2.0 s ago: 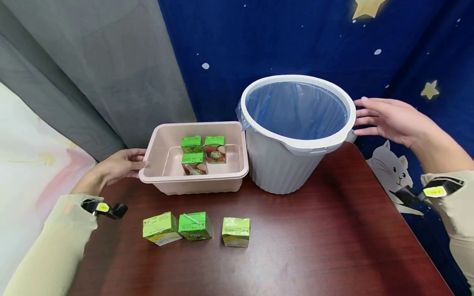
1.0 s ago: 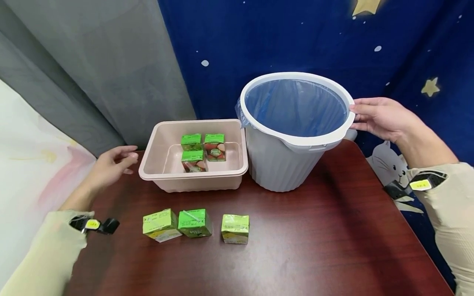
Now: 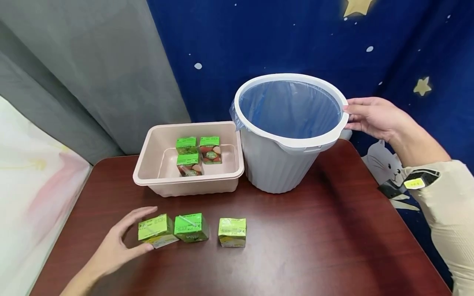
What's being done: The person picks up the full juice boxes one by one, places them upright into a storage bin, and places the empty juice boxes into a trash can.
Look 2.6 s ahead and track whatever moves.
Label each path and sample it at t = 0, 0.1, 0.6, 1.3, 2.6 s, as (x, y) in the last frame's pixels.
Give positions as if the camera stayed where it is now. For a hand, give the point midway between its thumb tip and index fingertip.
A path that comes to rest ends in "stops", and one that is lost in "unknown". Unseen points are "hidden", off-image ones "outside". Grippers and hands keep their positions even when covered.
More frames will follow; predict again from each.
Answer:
light green juice box: (157, 230) (157, 230) (158, 231) (153, 225) (188, 120)
left hand: (148, 229) (156, 231) (160, 226) (156, 220) (193, 107)

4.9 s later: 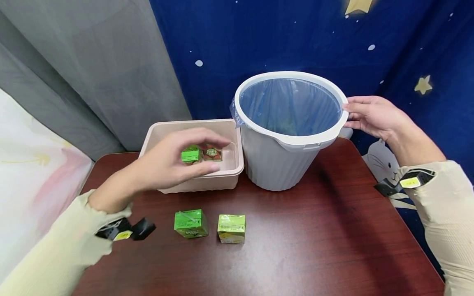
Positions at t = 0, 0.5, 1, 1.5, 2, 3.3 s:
bright green juice box with straw: (190, 224) (190, 224) (190, 224) (191, 223) (192, 221) (195, 130)
left hand: (219, 157) (176, 199) (182, 217) (192, 218) (194, 220) (197, 128)

